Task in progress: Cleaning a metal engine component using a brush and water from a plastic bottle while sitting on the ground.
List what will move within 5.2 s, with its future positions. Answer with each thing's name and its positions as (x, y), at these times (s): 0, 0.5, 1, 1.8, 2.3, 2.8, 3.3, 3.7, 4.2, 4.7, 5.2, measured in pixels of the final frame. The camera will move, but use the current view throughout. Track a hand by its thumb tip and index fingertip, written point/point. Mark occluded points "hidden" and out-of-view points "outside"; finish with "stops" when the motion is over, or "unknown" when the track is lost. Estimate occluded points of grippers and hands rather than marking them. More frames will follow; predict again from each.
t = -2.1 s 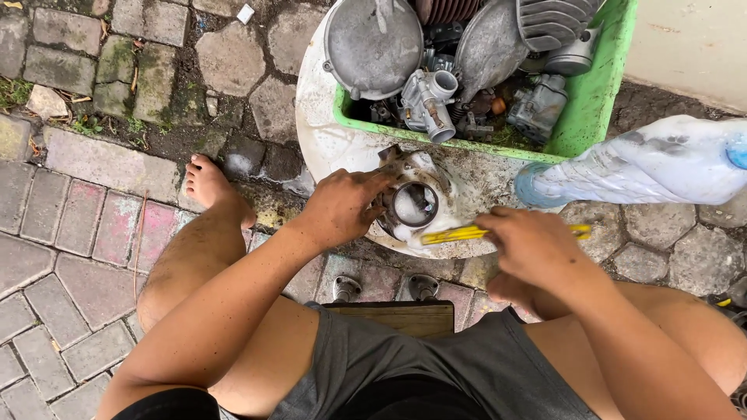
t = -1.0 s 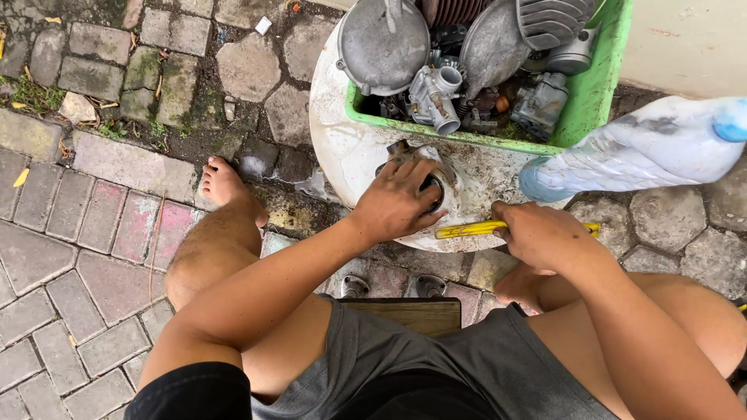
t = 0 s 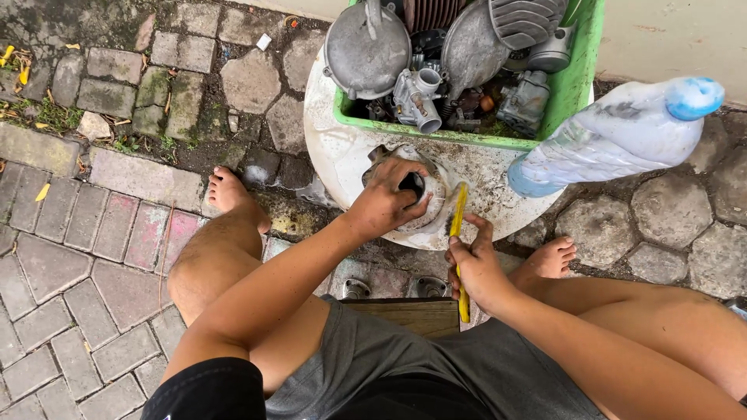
rusty finned engine cylinder: (409, 188) (405, 174) (399, 170) (386, 168) (385, 170) (386, 183) (392, 183) (389, 180) (384, 182) (377, 181) (377, 179)
yellow brush: (459, 251) (427, 247) (433, 213) (407, 236) (422, 210) (456, 215) (433, 200) (432, 217) (431, 248) (406, 221) (445, 218)
left hand: (430, 199)/(414, 205) (398, 144)/(385, 171) (392, 143)/(379, 172) (378, 142)/(364, 169) (371, 143)/(358, 170) (388, 180)/(369, 195) (417, 195)/(399, 192) (391, 203)/(391, 163) (380, 199)/(389, 159) (372, 184)/(372, 169) (368, 179)/(370, 167)
right hand: (454, 242)/(462, 221) (417, 251)/(425, 229) (422, 207)/(430, 187) (395, 242)/(405, 220) (413, 213)/(419, 190) (448, 222)/(446, 197) (441, 232)/(434, 192) (434, 253)/(425, 216) (450, 278)/(422, 242) (431, 240)/(405, 226) (468, 231)/(445, 218)

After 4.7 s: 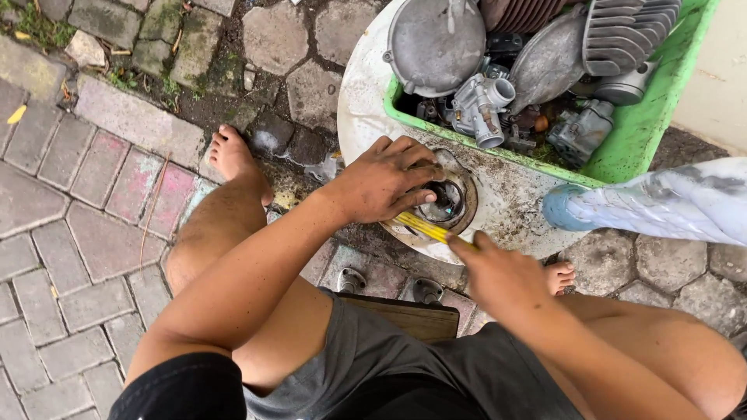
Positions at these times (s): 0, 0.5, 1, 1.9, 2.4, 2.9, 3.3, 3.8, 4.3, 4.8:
rusty finned engine cylinder: (439, 197) (438, 194) (434, 196) (431, 197) (434, 198) (432, 194) (434, 200) (421, 187) (414, 180) (416, 176)
yellow brush: (453, 240) (492, 243) (451, 244) (522, 246) (479, 208) (484, 210) (522, 211) (487, 219) (480, 229) (444, 219)
left hand: (436, 201)/(433, 181) (430, 193)/(430, 177) (405, 185)/(426, 165) (407, 186)/(425, 164) (425, 190)/(427, 175) (431, 199)/(426, 173) (424, 199)/(431, 187) (427, 179)/(433, 168) (411, 175)/(418, 142) (405, 160)/(421, 148)
right hand: (478, 267)/(449, 245) (517, 263)/(491, 242) (477, 277)/(448, 242) (527, 262)/(514, 235) (483, 232)/(475, 213) (497, 235)/(486, 217) (521, 223)/(518, 198) (485, 246)/(481, 216) (500, 253)/(476, 226) (461, 235)/(431, 225)

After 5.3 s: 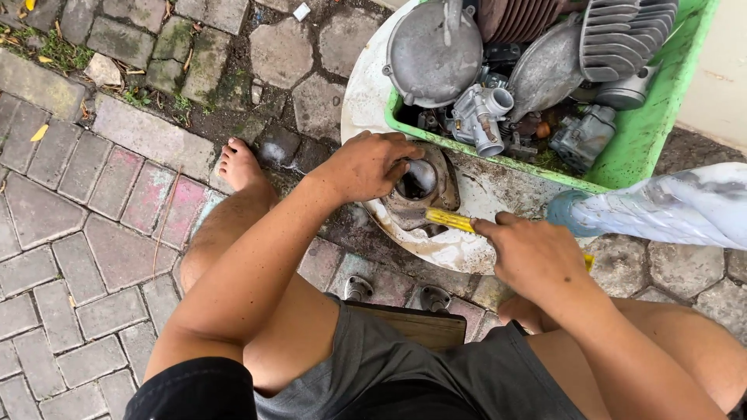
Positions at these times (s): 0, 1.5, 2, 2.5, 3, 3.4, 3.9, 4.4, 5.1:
rusty finned engine cylinder: (418, 187) (420, 185) (412, 190) (405, 194) (402, 191) (406, 191) (403, 176) (400, 168) (396, 166)
yellow brush: (502, 234) (460, 227) (492, 215) (401, 176) (408, 183) (413, 174) (407, 162) (405, 160) (396, 150)
left hand: (405, 164)/(420, 158) (406, 170)/(422, 155) (393, 223)/(421, 148) (375, 201)/(401, 158) (362, 204)/(379, 160) (361, 200)/(370, 161) (372, 208)/(386, 152) (372, 178)/(384, 156) (361, 168)/(382, 156)
right hand: (510, 252)/(479, 232) (457, 255)/(454, 233) (514, 250)/(490, 196) (415, 183)/(409, 169) (406, 189)/(398, 179) (408, 182)/(409, 160) (411, 180)/(401, 159) (408, 177)/(397, 158) (382, 163)/(386, 151)

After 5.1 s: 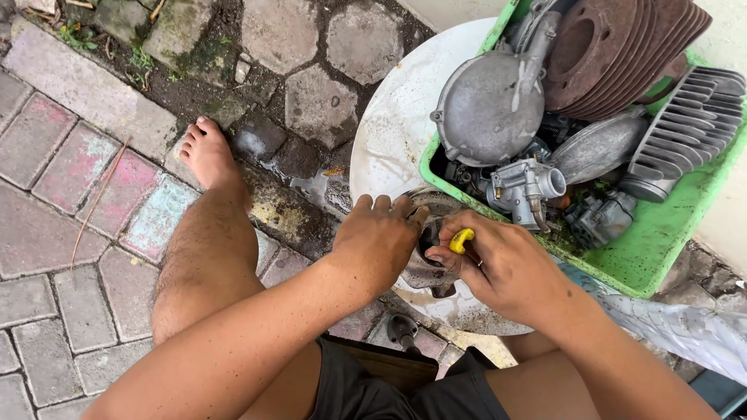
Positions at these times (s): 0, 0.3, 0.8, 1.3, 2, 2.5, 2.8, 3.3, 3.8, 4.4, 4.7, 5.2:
yellow brush: (455, 241) (470, 240) (488, 263) (474, 278) (457, 256) (439, 264) (466, 264) (496, 266) (479, 261) (461, 273) (458, 283) (461, 286)
left hand: (394, 235)/(417, 221) (395, 238)/(419, 220) (396, 258)/(423, 217) (392, 260)/(420, 213) (390, 261)/(418, 215) (391, 261)/(419, 219) (389, 263)/(419, 216) (395, 266)/(424, 215) (398, 267)/(425, 218) (395, 266)/(420, 222) (396, 259)/(430, 208) (391, 256)/(431, 210)
right hand: (436, 253)/(441, 237) (449, 238)/(448, 240) (479, 255)/(458, 257) (458, 282)/(462, 267) (446, 260)/(450, 242) (456, 279)/(432, 262) (487, 287)/(447, 266) (498, 268)/(481, 255) (470, 262)/(462, 251) (446, 287)/(448, 262) (447, 296)/(447, 279) (494, 315)/(454, 299)

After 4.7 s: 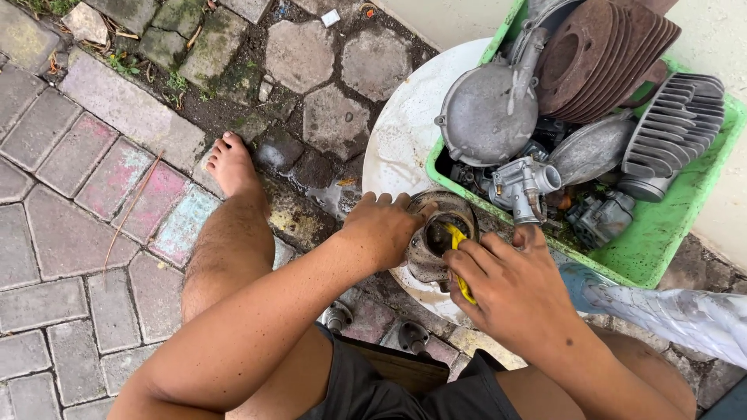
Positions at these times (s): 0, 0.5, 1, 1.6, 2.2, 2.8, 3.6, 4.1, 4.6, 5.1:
rusty finned engine cylinder: (441, 238) (441, 237) (443, 238) (445, 236) (440, 241) (441, 242) (441, 242) (443, 245) (458, 265) (457, 256)
yellow brush: (460, 264) (463, 268) (464, 261) (465, 273) (461, 233) (447, 251) (446, 257) (482, 267) (600, 329) (511, 294)
left hand: (405, 249)/(435, 204) (400, 246)/(436, 205) (405, 242)/(437, 204) (402, 243)/(436, 201) (401, 251)/(424, 216) (400, 259)/(420, 224) (400, 258)/(425, 220) (403, 254)/(434, 210) (446, 293)/(474, 246) (458, 272)/(444, 267)
right hand: (450, 275)/(450, 260) (494, 295)/(456, 278) (513, 286)/(462, 271) (484, 303)/(457, 292) (434, 236)/(451, 229) (452, 269)/(444, 247) (457, 283)/(439, 264) (475, 282)/(472, 265) (605, 352)/(609, 347) (468, 321)/(464, 303)

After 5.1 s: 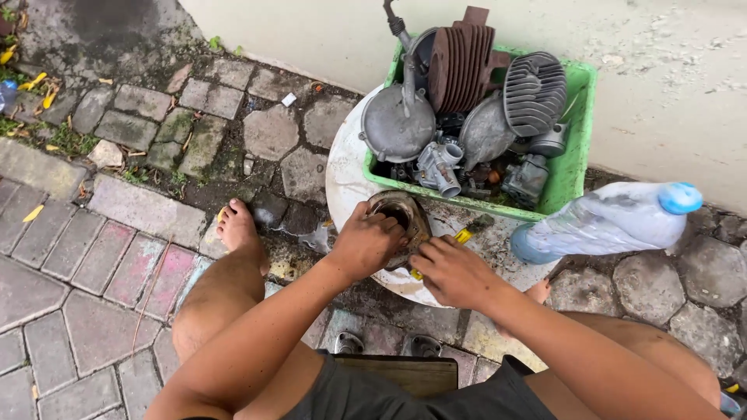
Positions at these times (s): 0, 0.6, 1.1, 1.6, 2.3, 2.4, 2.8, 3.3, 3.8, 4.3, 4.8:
rusty finned engine cylinder: (398, 228) (395, 225) (396, 235) (402, 236) (395, 224) (395, 223) (393, 223) (393, 233) (375, 221) (374, 228) (396, 254)
yellow brush: (451, 246) (446, 243) (455, 241) (473, 216) (454, 210) (477, 216) (491, 246) (492, 278) (444, 260) (428, 237) (424, 224)
left hand: (402, 239)/(392, 239) (399, 236)/(394, 237) (392, 225)/(380, 235) (392, 205)/(386, 223) (377, 190)/(373, 208) (375, 191)/(363, 206) (371, 194)/(368, 204) (394, 241)/(381, 198) (353, 203)/(341, 191) (357, 209)/(357, 206) (382, 224)/(382, 220)
right hand: (424, 280)/(416, 264) (412, 266)/(411, 256) (428, 264)/(417, 256) (433, 242)/(422, 240) (433, 205)/(426, 194) (454, 217)/(457, 197) (503, 250)/(505, 258) (520, 286)/(507, 275) (465, 290)/(459, 276) (425, 261)/(441, 250) (411, 267)/(433, 243)

